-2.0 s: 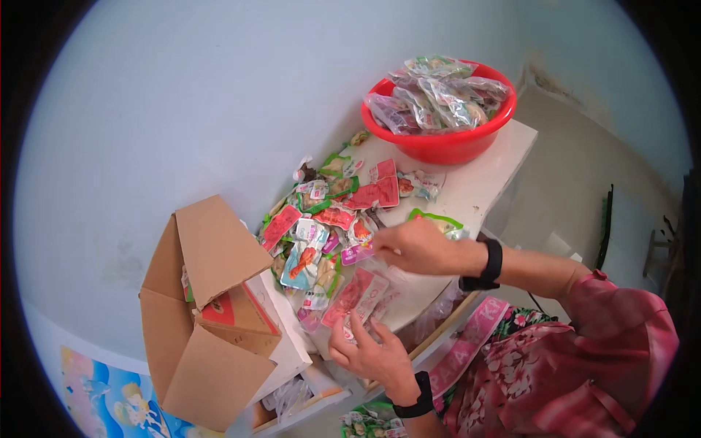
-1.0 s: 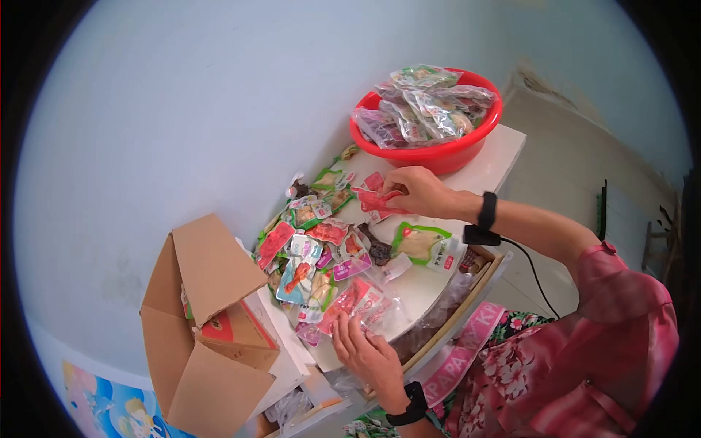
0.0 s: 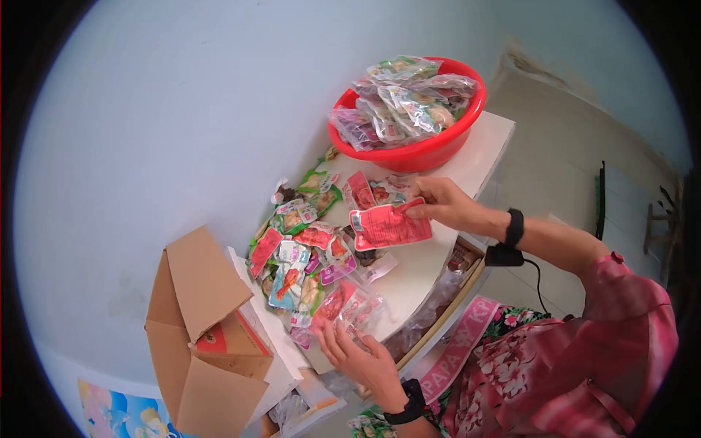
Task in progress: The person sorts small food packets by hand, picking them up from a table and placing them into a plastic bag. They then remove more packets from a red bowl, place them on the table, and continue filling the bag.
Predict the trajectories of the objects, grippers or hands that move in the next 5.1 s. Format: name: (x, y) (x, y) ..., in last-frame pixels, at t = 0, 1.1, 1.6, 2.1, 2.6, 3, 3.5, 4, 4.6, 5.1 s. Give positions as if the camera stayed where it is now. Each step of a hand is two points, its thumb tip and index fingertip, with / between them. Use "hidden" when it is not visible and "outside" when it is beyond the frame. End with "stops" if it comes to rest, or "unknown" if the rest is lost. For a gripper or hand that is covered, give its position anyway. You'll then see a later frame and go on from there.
clear plastic zip bag: (350, 309) (354, 308) (349, 308) (343, 322) (345, 328) (352, 328) (352, 317) (348, 318) (345, 318) (351, 321)
red snack packet: (391, 226) (438, 259) (418, 243) (381, 287) (350, 327) (354, 335) (354, 326) (352, 328) (351, 327) (351, 333)
red snack packet: (359, 192) (359, 192) (359, 192) (359, 192) (359, 192) (359, 192) (359, 192) (358, 197) (353, 194) (372, 238)
left hand: (358, 337)/(339, 322) (426, 303)/(412, 292) (381, 303)/(376, 305) (384, 304)/(380, 304) (366, 330)/(352, 327) (381, 346)/(316, 352) (371, 334)/(327, 331) (373, 335)/(326, 334) (373, 336)/(328, 335) (373, 336)/(313, 344)
right hand: (410, 213)/(413, 207) (448, 248)/(448, 248) (441, 235)/(441, 235) (401, 281)/(402, 280) (384, 316)/(385, 317) (397, 309)/(399, 306) (376, 277)/(384, 270) (370, 212)/(367, 188) (367, 217)/(356, 202) (365, 197)/(351, 197)

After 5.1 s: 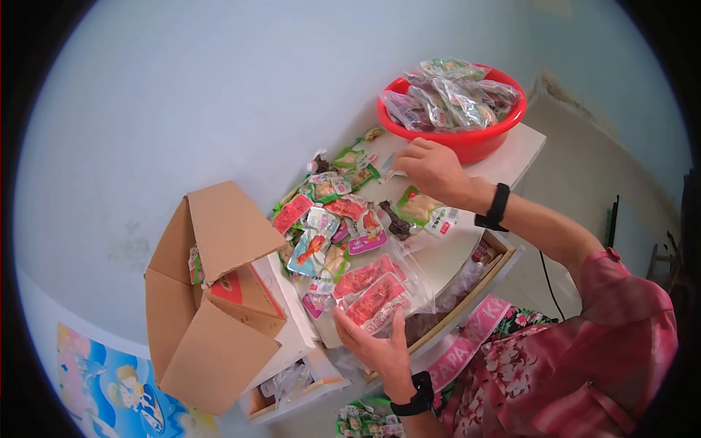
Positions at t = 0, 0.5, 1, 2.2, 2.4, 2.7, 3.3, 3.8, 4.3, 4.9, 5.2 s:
clear plastic zip bag: (379, 290) (373, 292) (373, 292) (381, 282) (377, 279) (363, 289) (387, 286) (392, 278) stops
red snack packet: (411, 215) (441, 289) (459, 301) (415, 266) (382, 272) hidden hidden hidden hidden hidden hidden
left hand: (397, 309)/(335, 310) (446, 330)/(433, 302) (454, 309)/(450, 302) (417, 269)/(409, 268) (420, 263)/(414, 259) (418, 263)/(410, 257) (344, 232)/(333, 214) (352, 218)/(351, 203) (346, 213)/(347, 200) (349, 215)/(356, 193) (348, 213)/(357, 187)
right hand: (412, 171)/(399, 168) (478, 276)/(469, 274) (505, 268)/(495, 264) (434, 258)/(425, 257) (407, 269)/(405, 269) (389, 268)/(375, 259) (428, 244)/(419, 241) (433, 245)/(424, 244) (432, 249)/(424, 249) stops

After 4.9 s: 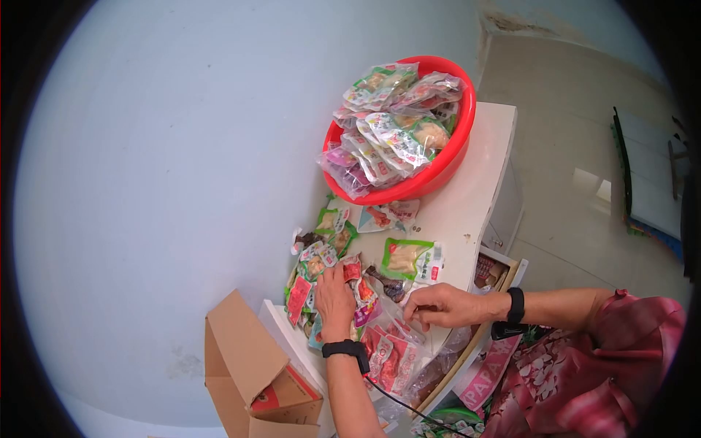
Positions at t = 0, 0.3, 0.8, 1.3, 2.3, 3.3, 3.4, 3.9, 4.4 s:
clear plastic zip bag: (394, 350) (392, 349) (393, 351) (392, 353) (382, 362) (382, 359) (382, 360) (382, 361) (377, 367)
red snack packet: (350, 269) (352, 272) (327, 267) (320, 305) (438, 353) (432, 289) (433, 289) (437, 289) (420, 323)
left hand: (343, 288)/(341, 265) (342, 286)/(340, 259) (325, 278)/(318, 271) (320, 321)/(325, 320) (430, 387)/(413, 375) (415, 349)/(410, 351) (415, 348)/(409, 351) (419, 345)/(413, 348) (413, 343)/(411, 347)
right hand: (420, 317)/(411, 320) (421, 318)/(411, 322) (419, 322)/(409, 320) (420, 319)/(412, 319) (434, 353)/(433, 351) (454, 272)/(451, 275) (454, 271)/(452, 274) (457, 273)/(455, 274) (431, 312)/(432, 313)

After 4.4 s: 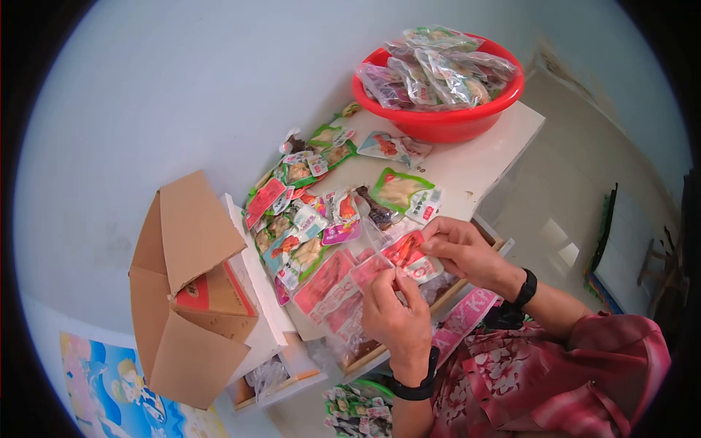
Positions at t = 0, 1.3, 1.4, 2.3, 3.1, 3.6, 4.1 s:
clear plastic zip bag: (345, 290) (357, 289) (361, 284) (356, 284) (394, 276) (360, 291) (360, 291)
red snack packet: (264, 200) (271, 193) (272, 193) (295, 209) (343, 287) (403, 311) (412, 332)
left hand: (398, 271)/(394, 275) (284, 215)/(270, 201) (283, 211)/(262, 189) (300, 217)/(280, 195) (364, 276)/(359, 290) (366, 315)/(360, 282) (382, 339)/(380, 328)
right hand: (425, 243)/(425, 246) (386, 265)/(381, 257) (389, 266)/(382, 258) (387, 267)/(380, 259) (407, 240)/(398, 243) (424, 260)/(420, 271) (442, 299)/(438, 300)

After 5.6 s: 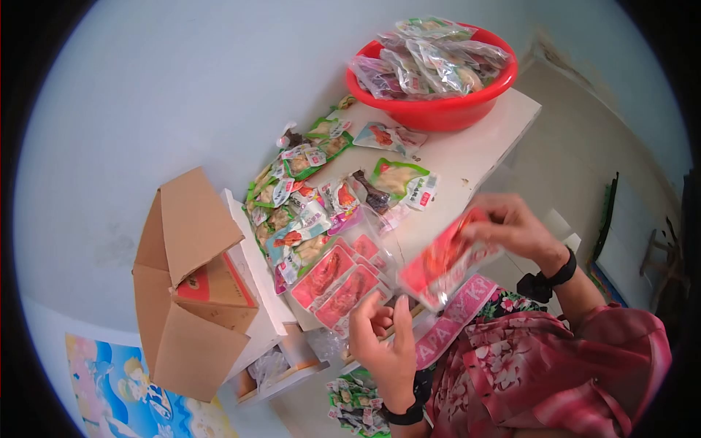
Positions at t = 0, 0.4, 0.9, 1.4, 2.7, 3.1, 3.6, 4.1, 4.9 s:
clear plastic zip bag: (346, 283) (344, 276) (314, 299) (312, 302) (297, 292) (277, 305) (321, 303) (318, 270) (348, 287)
red snack packet: (449, 258) (421, 227) (361, 258) hidden hidden hidden hidden hidden hidden
left hand: (404, 302)/(383, 296) (393, 272)/(385, 272) (378, 270)/(373, 265) (401, 261)/(392, 249) (355, 294)/(323, 285) (359, 303)/(307, 309) (371, 294)/(324, 274) (365, 293)/(322, 271) (375, 293)/(342, 269)
right hand: (467, 230)/(461, 232) (441, 207)/(439, 207) (370, 242)/(374, 240) (341, 265)/(350, 253) (339, 242)/(319, 226) (308, 233)/(295, 232) (321, 271)/(309, 268) (368, 293)/(350, 228) (378, 278)/(346, 240)

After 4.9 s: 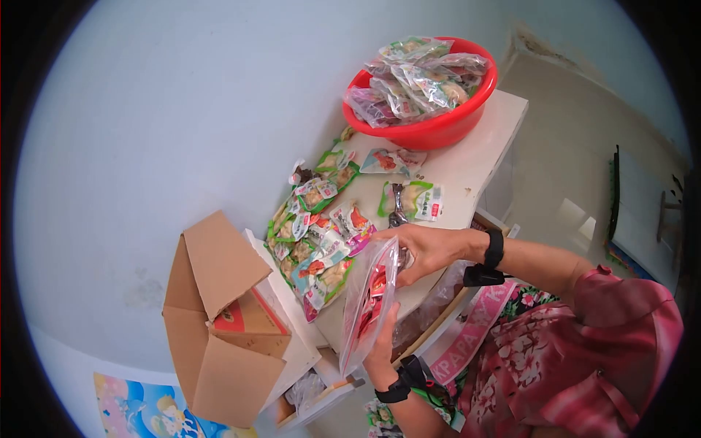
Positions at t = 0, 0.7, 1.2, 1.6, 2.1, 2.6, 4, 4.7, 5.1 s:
clear plastic zip bag: (370, 301) (346, 287) (351, 291) (347, 302) (403, 299) (366, 288) (359, 283) (378, 290) (394, 279)
left hand: (398, 306)/(364, 289) (379, 303)/(346, 289) (400, 331)/(353, 295) (401, 331)/(357, 302) (396, 306)/(358, 292) (387, 301)/(345, 288) (303, 315)/(303, 302) (338, 305)/(308, 293) (396, 292)/(368, 269)
right hand: (397, 291)/(365, 261) (385, 292)/(374, 267) (385, 293)/(379, 251) (384, 304)/(371, 266) (404, 282)/(383, 271) (398, 277)/(371, 258) (344, 249)/(350, 247) (379, 263)/(391, 256) (385, 270)/(391, 260)

